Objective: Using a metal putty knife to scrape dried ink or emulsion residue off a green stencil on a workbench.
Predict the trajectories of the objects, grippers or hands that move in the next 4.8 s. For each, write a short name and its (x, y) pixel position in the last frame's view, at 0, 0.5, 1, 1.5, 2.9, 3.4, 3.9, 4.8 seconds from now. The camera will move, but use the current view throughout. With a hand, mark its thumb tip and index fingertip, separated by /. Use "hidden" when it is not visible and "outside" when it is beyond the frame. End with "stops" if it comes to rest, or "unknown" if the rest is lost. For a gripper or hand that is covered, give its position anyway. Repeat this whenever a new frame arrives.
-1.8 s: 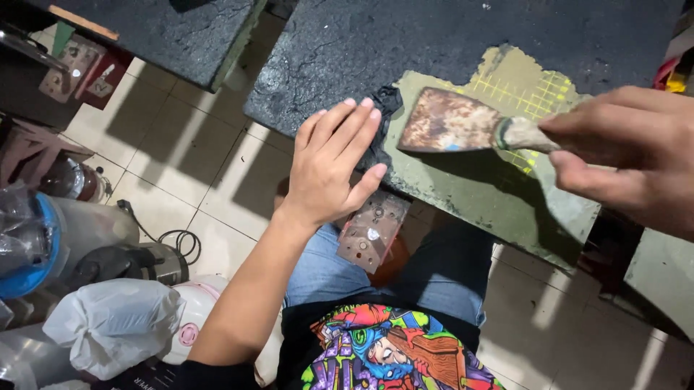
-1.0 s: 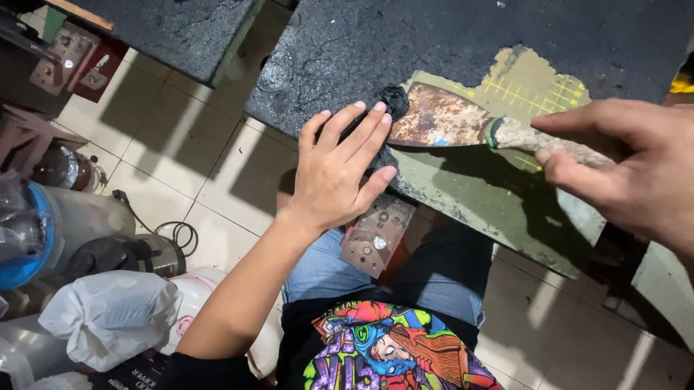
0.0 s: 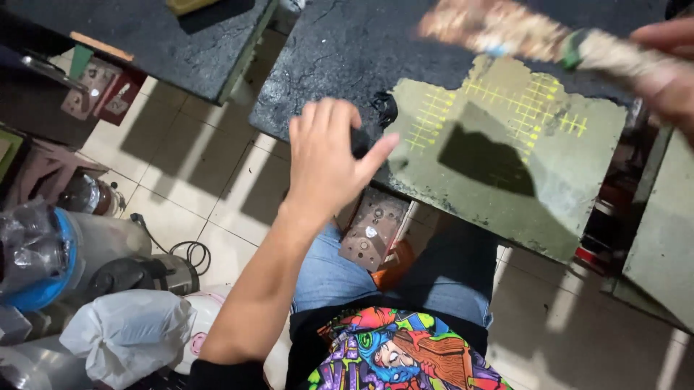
rusty metal putty knife: (564, 48) (501, 142) (497, 115) (496, 121) (491, 117) (487, 134) (489, 139) (492, 128)
left hand: (397, 141)/(359, 130) (392, 123)/(370, 137) (387, 112)/(367, 128) (396, 117)/(378, 127) (391, 111)/(367, 126) stops
right hand: (629, 94)/(624, 46) (549, 169)/(544, 129) (567, 142)/(553, 88) (509, 156)/(499, 112) (475, 139)/(484, 118) (472, 143)/(479, 125) (476, 147)/(479, 129) (473, 151)/(477, 127)

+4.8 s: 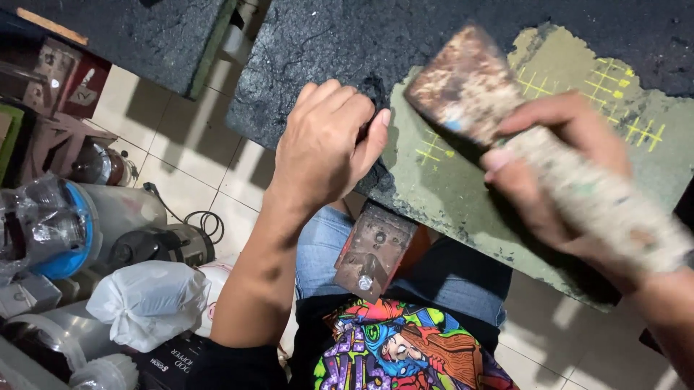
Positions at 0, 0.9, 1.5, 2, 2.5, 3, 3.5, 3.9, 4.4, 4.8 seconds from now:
rusty metal putty knife: (520, 146) (498, 158) (544, 139) (544, 164) (540, 176) (520, 170) (520, 167) (513, 139) (526, 139) (515, 145)
left hand: (387, 111)/(358, 135) (387, 110)/(358, 134) (381, 104)/(350, 134) (370, 172)/(392, 158) (383, 165)/(392, 169) (386, 168)/(384, 165) (396, 207)/(384, 176) (373, 193)/(378, 176) (376, 208)/(396, 172) (375, 210)/(395, 177)
right hand: (493, 175)/(501, 142) (474, 176)/(473, 148) (522, 154)/(518, 131) (548, 160)/(563, 157) (561, 166)/(548, 155) (524, 163)/(521, 141) (532, 152)/(497, 140) (528, 112)/(494, 112) (538, 105)/(506, 115) (531, 115)/(494, 121)

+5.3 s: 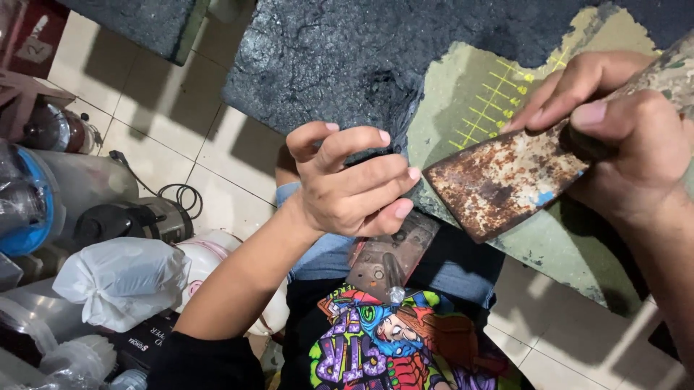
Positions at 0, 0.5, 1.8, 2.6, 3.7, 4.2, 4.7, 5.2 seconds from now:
rusty metal putty knife: (555, 149) (552, 155) (554, 159) (547, 155) (527, 139) (508, 130) (496, 134) (505, 131)
left hand: (402, 202)/(415, 175) (397, 204)/(406, 182) (386, 217)/(409, 186) (469, 170)/(455, 166) (459, 176)/(434, 176) (463, 152)/(438, 154) (452, 158)/(422, 156) (457, 153)/(431, 151)
right hand: (583, 127)/(541, 120) (574, 139)/(530, 130) (576, 128)/(539, 136) (579, 111)/(538, 122) (561, 85)/(512, 106) (526, 57)/(533, 69) (505, 65)/(522, 78) (512, 59)/(528, 61)

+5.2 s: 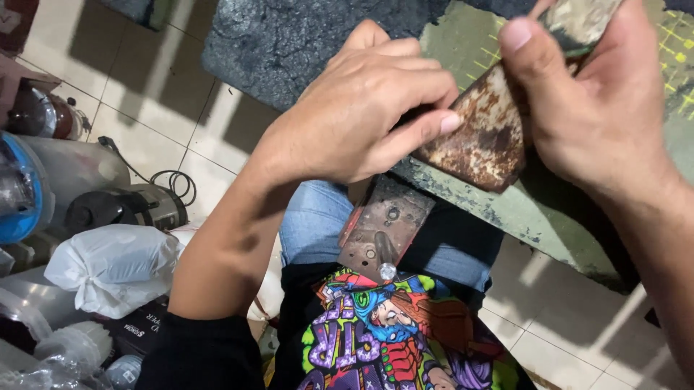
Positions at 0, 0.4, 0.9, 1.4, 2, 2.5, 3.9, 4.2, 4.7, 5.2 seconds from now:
rusty metal putty knife: (510, 97) (498, 106) (504, 94) (497, 103) (497, 97) (495, 104) (502, 99) (507, 106) (502, 99) (498, 109)
left hand: (458, 119)/(430, 118) (454, 126)/(419, 124) (456, 117)/(432, 114) (448, 136)/(411, 132) (456, 125)/(416, 121) (451, 133)/(412, 132) (457, 135)/(418, 134) (455, 145)/(416, 142) (455, 130)/(415, 131) (448, 143)/(408, 140)
right hand: (519, 14)/(536, 18) (508, 22)/(533, 34) (513, 14)/(533, 37) (493, 39)/(519, 48) (508, 19)/(528, 34) (496, 42)/(525, 34) (500, 35)/(522, 33) (489, 52)/(516, 56) (504, 34)/(527, 28) (491, 51)/(518, 44)

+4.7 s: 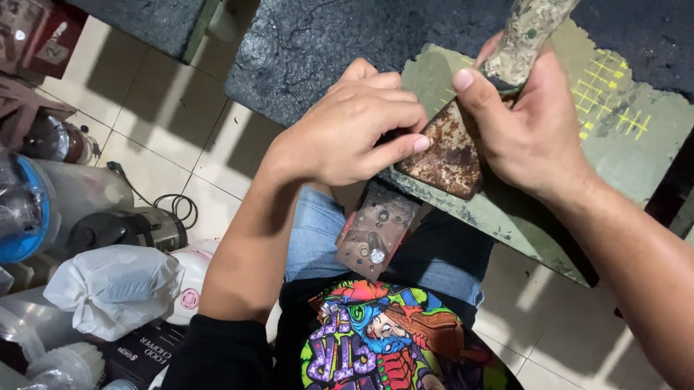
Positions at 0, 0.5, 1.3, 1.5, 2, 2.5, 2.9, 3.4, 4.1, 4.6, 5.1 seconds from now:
rusty metal putty knife: (466, 119) (464, 127) (466, 125) (466, 117) (463, 125) (461, 128) (473, 116) (466, 131) (558, 191) (519, 270) (489, 278)
left hand: (428, 143)/(397, 145) (423, 154)/(391, 152) (428, 155)/(396, 154) (428, 142)/(395, 145) (420, 155)/(389, 151) (420, 159)/(386, 152) (425, 146)/(395, 147) (422, 171)/(390, 159) (438, 149)/(430, 148) (392, 188)/(384, 157) (385, 184)/(386, 166)
right hand: (462, 69)/(481, 65) (454, 82)/(476, 77) (457, 83)/(478, 76) (465, 68)/(481, 73) (452, 84)/(469, 80) (448, 86)/(466, 79) (467, 69)/(479, 71) (442, 105)/(466, 114) (583, 213)/(604, 178) (542, 303)/(544, 285) (495, 303)/(497, 296)

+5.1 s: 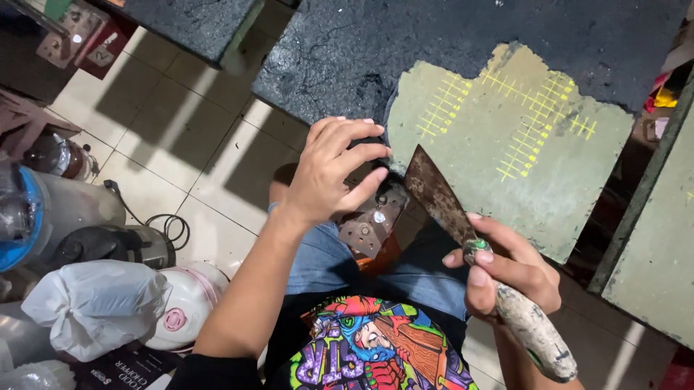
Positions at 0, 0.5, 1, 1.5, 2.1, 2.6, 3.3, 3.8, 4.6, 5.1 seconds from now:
rusty metal putty knife: (473, 245) (467, 233) (470, 237) (512, 209) (522, 160) (516, 156) (508, 161) (498, 158) (499, 154) (534, 41)
left hand: (385, 169)/(385, 155) (387, 175)/(381, 152) (382, 174)/(386, 157) (382, 175)/(384, 154) (399, 169)/(392, 175) (396, 166)/(391, 172) (377, 162)/(381, 142) (359, 108)/(363, 118) (351, 75)/(336, 82) (348, 77)/(346, 70)
right hand: (478, 265)/(480, 261) (469, 255)/(474, 244) (475, 255)/(476, 250) (539, 232)/(534, 218) (591, 190)/(582, 143) (584, 161)/(597, 150) (572, 167)/(585, 149) (555, 165)/(566, 150) (602, 157)/(612, 130) outside

